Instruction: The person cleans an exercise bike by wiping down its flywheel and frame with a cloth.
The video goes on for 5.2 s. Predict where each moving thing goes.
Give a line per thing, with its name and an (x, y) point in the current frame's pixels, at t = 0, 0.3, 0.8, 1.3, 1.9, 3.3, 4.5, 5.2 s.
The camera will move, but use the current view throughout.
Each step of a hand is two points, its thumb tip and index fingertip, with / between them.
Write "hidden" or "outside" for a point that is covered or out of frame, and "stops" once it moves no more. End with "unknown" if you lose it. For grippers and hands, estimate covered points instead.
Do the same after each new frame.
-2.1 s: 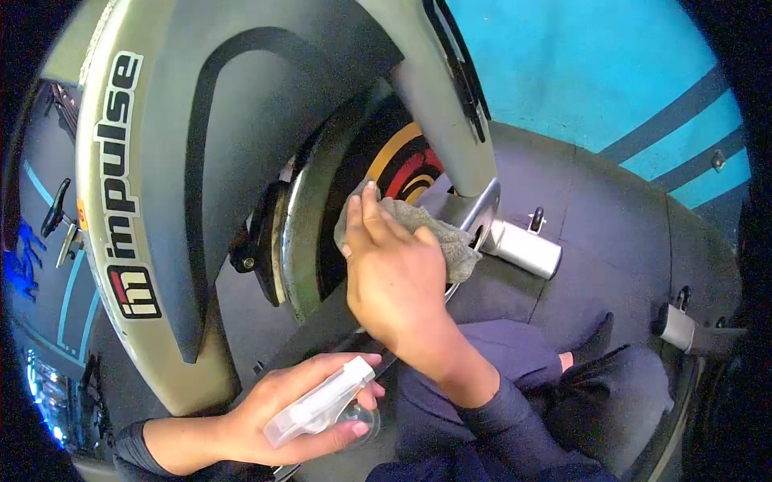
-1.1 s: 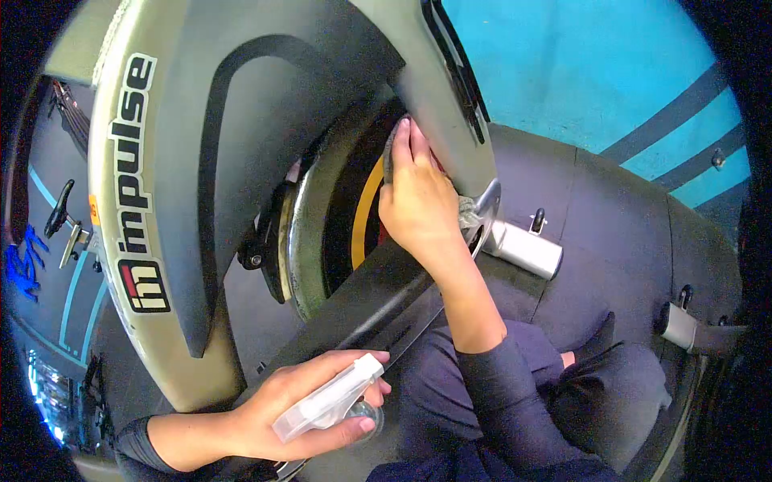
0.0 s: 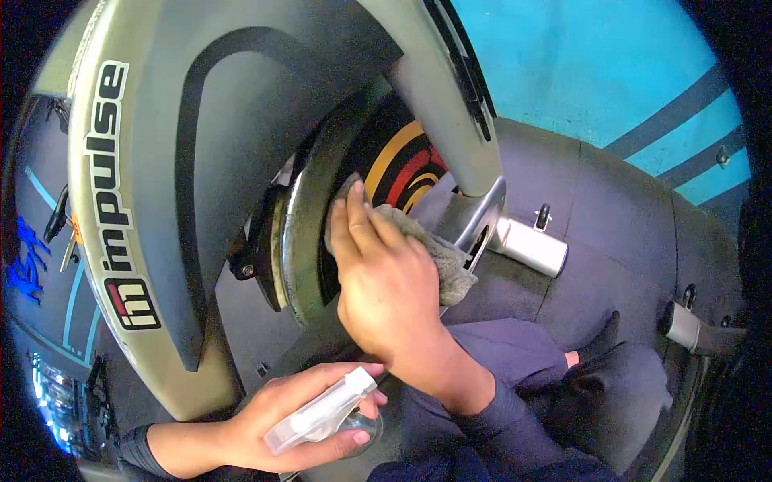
gray cleaning cloth: (408, 235) (425, 191) (425, 220) (425, 223) (419, 226) (413, 233) (436, 217) (422, 230)
clear spray bottle with white trigger head: (335, 418) (340, 420) (338, 418) (342, 419) (345, 427) stops
left hand: (363, 441)/(380, 366) (368, 443)/(385, 371) (367, 441)/(385, 369) (371, 443)/(389, 371) (376, 450)/(398, 383) (378, 453)/(401, 385) stops
right hand: (351, 256)/(347, 201) (396, 190)/(396, 138) (378, 242)/(371, 191) (373, 257)/(364, 204) (379, 259)/(363, 209) (366, 267)/(354, 218) (392, 249)/(374, 205) (375, 268)/(358, 222)

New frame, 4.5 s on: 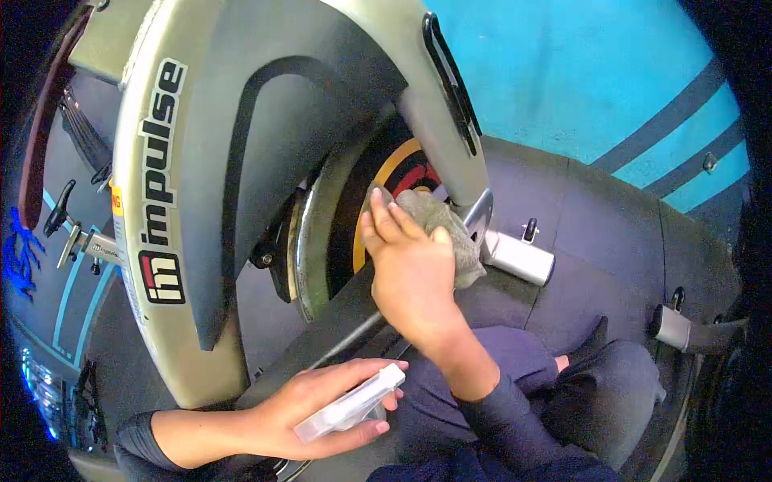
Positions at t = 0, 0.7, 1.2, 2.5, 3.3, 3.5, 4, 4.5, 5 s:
gray cleaning cloth: (429, 222) (417, 231) (431, 202) (425, 215) (455, 219) (463, 221) (433, 243) (547, 224) (379, 232)
right hand: (391, 250)/(376, 211) (377, 265)/(362, 225) (403, 213)/(392, 179) (386, 213)/(397, 196) (399, 189)/(413, 172) (400, 197)/(418, 168) (472, 243)/(439, 187) (614, 211)/(575, 167) (355, 243)/(351, 194)

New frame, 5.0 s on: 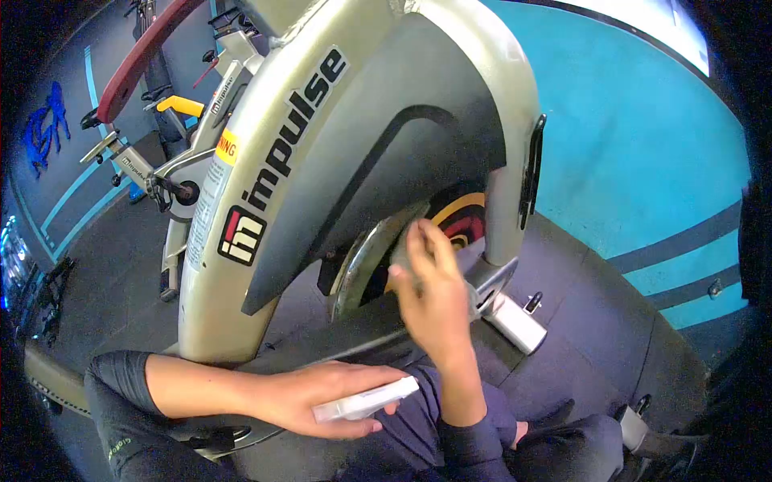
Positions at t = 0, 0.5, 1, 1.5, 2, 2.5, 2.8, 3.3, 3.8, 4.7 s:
gray cleaning cloth: (429, 265) (431, 258) (446, 250) (459, 247) (448, 256) (451, 267) (466, 250) (462, 251) (445, 265) (467, 238)
right hand: (406, 267)/(419, 226) (405, 267)/(414, 226) (429, 267)/(433, 224) (436, 252)/(451, 217) (425, 262)/(438, 225) (423, 269)/(430, 234) (445, 246)/(457, 217) (447, 247)/(452, 216) (421, 269)/(426, 231) (450, 235)/(462, 206)

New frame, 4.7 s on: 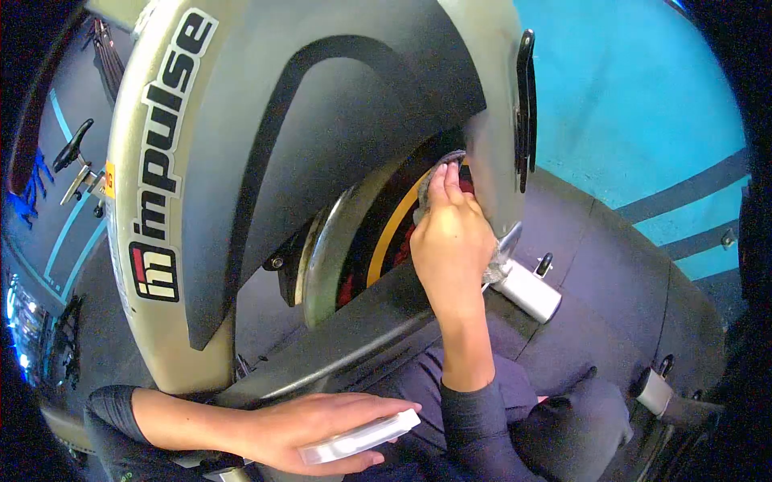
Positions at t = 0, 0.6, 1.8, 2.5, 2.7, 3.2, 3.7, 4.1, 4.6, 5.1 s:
gray cleaning cloth: (456, 210) (436, 246) (448, 232) (450, 219) (454, 226) (460, 219) (436, 240) (446, 252) (459, 226) (462, 225)
right hand: (434, 208)/(445, 171) (408, 253)/(414, 205) (419, 230)/(428, 189) (429, 214)/(437, 175) (427, 224)/(438, 181) (436, 211)/(446, 174) (407, 240)/(409, 200) (404, 259)/(409, 210) (435, 224)/(445, 184) (433, 219)/(446, 184)

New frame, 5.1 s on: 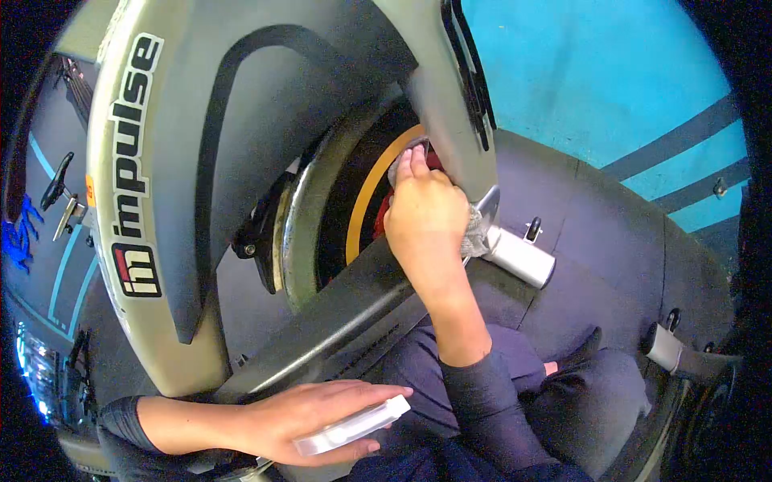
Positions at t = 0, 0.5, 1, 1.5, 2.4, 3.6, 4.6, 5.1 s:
gray cleaning cloth: (434, 194) (426, 186) (407, 210) (386, 233) (396, 206) (404, 227) (420, 177) (411, 227)
right hand: (405, 192)/(413, 155) (402, 183)/(406, 143) (373, 203)/(380, 166) (350, 242)/(354, 186) (373, 207)/(372, 156) (367, 233)/(368, 184) (396, 173)/(403, 131) (365, 227)/(374, 184)

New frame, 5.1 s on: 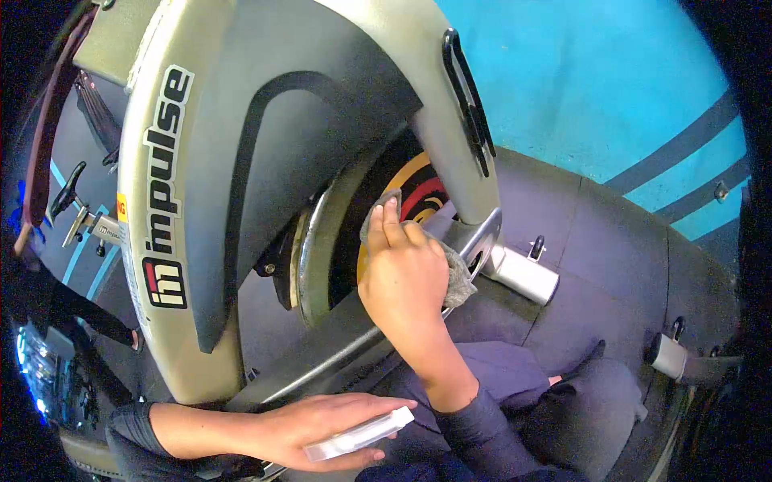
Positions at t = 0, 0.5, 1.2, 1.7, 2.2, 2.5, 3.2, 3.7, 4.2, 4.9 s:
gray cleaning cloth: (417, 248) (406, 244) (403, 242) (400, 242) (402, 243) (402, 242) (402, 242) (401, 240) (401, 240) (389, 261)
right hand: (375, 249)/(382, 209) (371, 264)/(372, 222) (370, 264)/(366, 225) (374, 259)/(366, 226) (372, 265)/(367, 228) (372, 264)/(366, 227) (372, 263)/(366, 227) (372, 263)/(365, 228) (371, 261)/(366, 228) (346, 273)/(349, 230)

